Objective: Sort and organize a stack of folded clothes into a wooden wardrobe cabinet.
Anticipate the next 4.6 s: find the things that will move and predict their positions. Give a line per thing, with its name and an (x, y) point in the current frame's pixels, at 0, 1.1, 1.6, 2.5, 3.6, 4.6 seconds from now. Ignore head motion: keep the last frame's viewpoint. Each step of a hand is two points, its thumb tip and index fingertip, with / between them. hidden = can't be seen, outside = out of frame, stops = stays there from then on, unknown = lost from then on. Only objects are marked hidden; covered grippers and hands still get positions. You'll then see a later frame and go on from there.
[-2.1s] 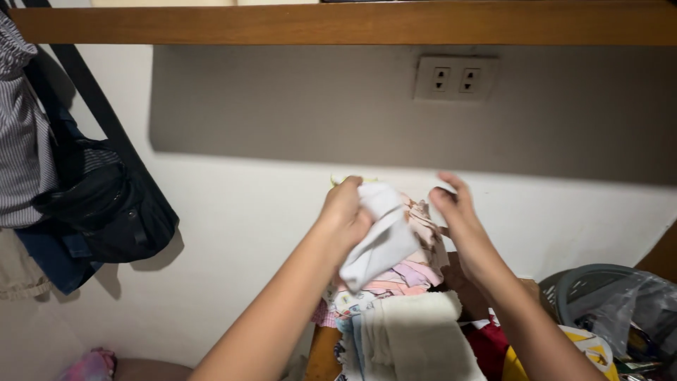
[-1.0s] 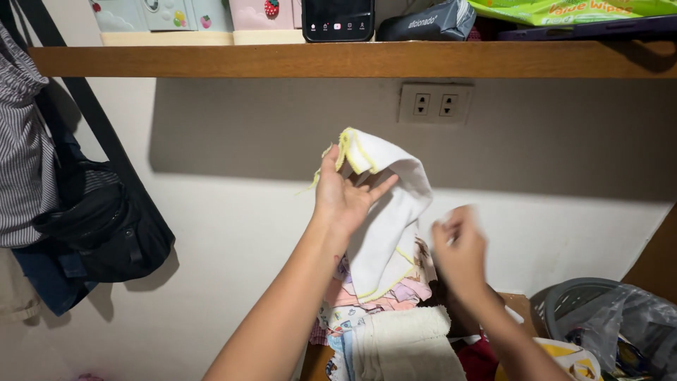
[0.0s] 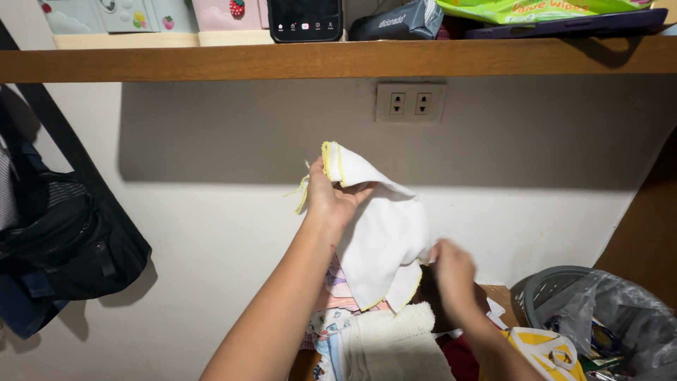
white cloth with yellow trim: (379, 228) (396, 214) (407, 210) (408, 242) (394, 354) (398, 355)
left hand: (322, 158)/(348, 154) (356, 143)/(374, 142) (376, 122)/(397, 134) (368, 209)/(377, 220) (357, 320)/(362, 325) (323, 286)/(313, 285)
right hand: (441, 246)/(431, 257) (425, 226)/(461, 198) (418, 212)/(414, 203) (422, 210)/(397, 207) (418, 299)/(403, 298) (360, 277)/(372, 230)

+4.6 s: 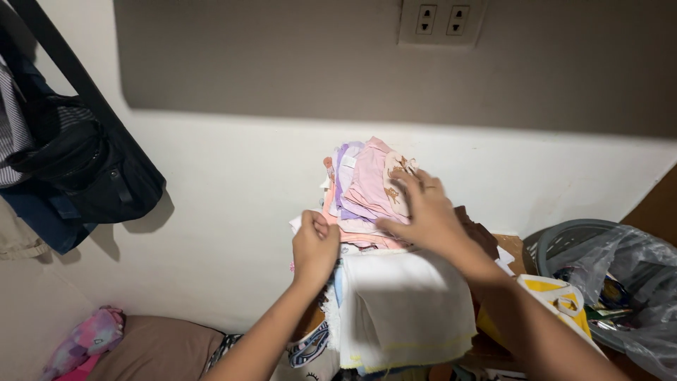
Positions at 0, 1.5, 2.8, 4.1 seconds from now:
pale pink cat-print garment: (400, 180) (403, 202) (426, 224) (436, 227)
left hand: (337, 228)/(326, 227) (362, 160)/(404, 164) (393, 178)/(394, 187) (391, 155)/(378, 155)
right hand: (376, 221)/(392, 174) (411, 181)/(413, 166) (430, 153)/(425, 165) (508, 156)/(485, 174)

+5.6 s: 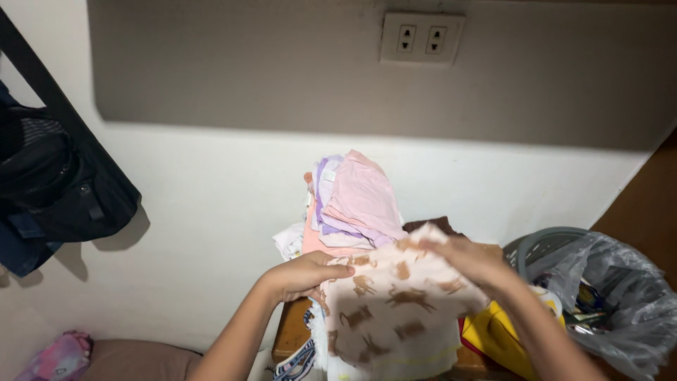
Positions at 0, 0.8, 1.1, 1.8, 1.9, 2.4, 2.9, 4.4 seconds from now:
pale pink cat-print garment: (394, 302) (384, 316) stops
stack of pink and lilac clothes: (354, 203) (354, 203) (354, 203) (339, 208) (340, 210) (363, 214) (358, 203) (431, 202)
left hand: (352, 265)/(354, 278) (394, 313)/(383, 272) (398, 315)/(384, 270) (297, 226)/(290, 221) (304, 223)/(297, 221) (322, 209)/(303, 209) (338, 182)/(356, 197) (351, 203)/(313, 195)
right hand: (421, 244)/(423, 257) (399, 309)/(392, 274) (405, 248)/(401, 237) (342, 204)/(347, 192) (355, 199)/(358, 194) (400, 187)/(380, 187) (334, 244)/(360, 193) (480, 189)/(450, 172)

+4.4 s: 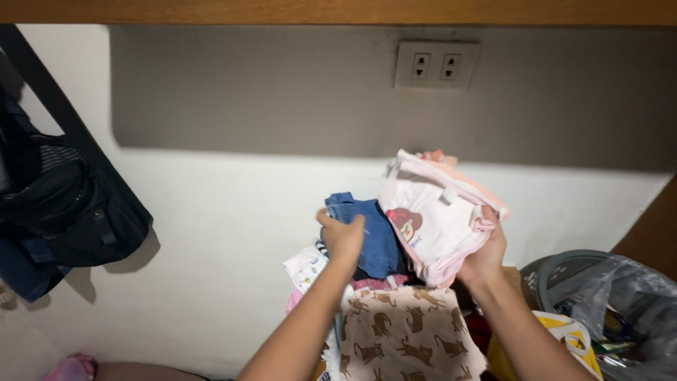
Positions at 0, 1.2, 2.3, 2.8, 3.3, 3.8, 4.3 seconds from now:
stack of pink and lilac clothes: (439, 217) (427, 291) (394, 325) (379, 321) (384, 377) stops
blue denim shorts: (370, 235) (370, 235) (370, 235) (370, 235) (370, 235) (374, 204) (399, 240)
left hand: (360, 217)/(323, 209) (386, 240)/(413, 250) (353, 294)/(362, 295) (348, 293)/(354, 297) (319, 244)/(315, 243) (329, 222)/(325, 221) (351, 244)/(324, 212)
right hand: (487, 205)/(457, 187) (468, 243)/(444, 249) (398, 291)/(398, 276) (333, 255)/(346, 209) (336, 276)/(337, 217) (417, 182)/(381, 182) (476, 206)/(420, 207)

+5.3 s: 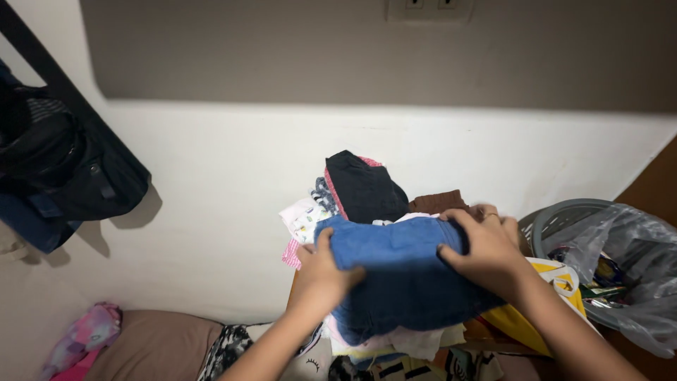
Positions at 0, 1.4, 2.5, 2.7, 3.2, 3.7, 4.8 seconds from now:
blue denim shorts: (402, 275) (427, 310) stops
black shorts: (365, 190) (367, 179) (386, 132) (385, 136) (417, 250) (430, 248) (425, 272)
red shorts with white stripes: (334, 190) (334, 190) (334, 190) (334, 190) (334, 190) (334, 190) (375, 173)
left hand: (360, 275)/(324, 231) (361, 194)/(348, 184) (339, 141)/(361, 140) (338, 144)/(383, 166) (361, 232)/(360, 204) (377, 223)/(378, 217) (460, 281)/(447, 221)
right hand: (440, 247)/(437, 217) (372, 197)/(396, 166) (420, 112)/(388, 107) (430, 112)/(395, 103) (476, 239)/(471, 237) (477, 209)/(479, 194) (376, 153)/(373, 148)

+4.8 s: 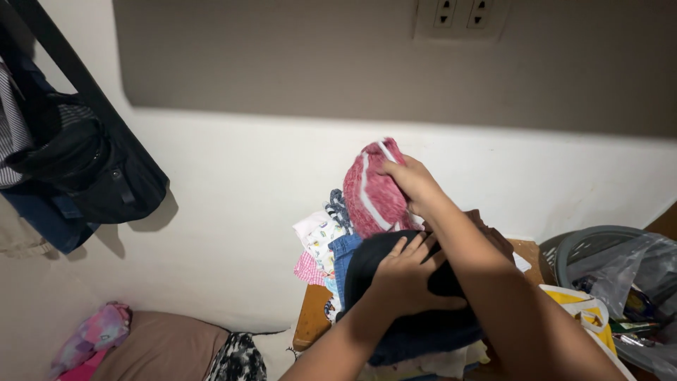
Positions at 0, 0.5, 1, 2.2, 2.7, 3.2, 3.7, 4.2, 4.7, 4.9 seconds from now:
red shorts with white stripes: (378, 190) (359, 229) (421, 280) (455, 243) (436, 253) (435, 243) (430, 243) (441, 247) (473, 280) (473, 280)
brown shorts bundled with white cloth: (489, 235) (489, 235) (489, 235) (489, 235) (489, 235) (478, 229) (479, 231) (520, 199) (536, 145) (471, 208)
left hand: (462, 308)/(451, 243) (442, 272)/(436, 237) (399, 238)/(409, 230) (413, 212)/(445, 208) (387, 233)/(412, 228) (384, 223)/(410, 222) (383, 221)/(407, 222) (401, 228)/(383, 216) (426, 172)/(485, 162) (388, 189)/(437, 172)
right hand: (380, 169)/(378, 164) (429, 153)/(410, 146) (490, 255)/(478, 240) (475, 221)/(486, 218) (490, 243)/(496, 258) (465, 252)/(500, 242) (473, 255)/(481, 261) (534, 196)/(535, 205) (570, 170)/(555, 168) (492, 222)/(546, 184)

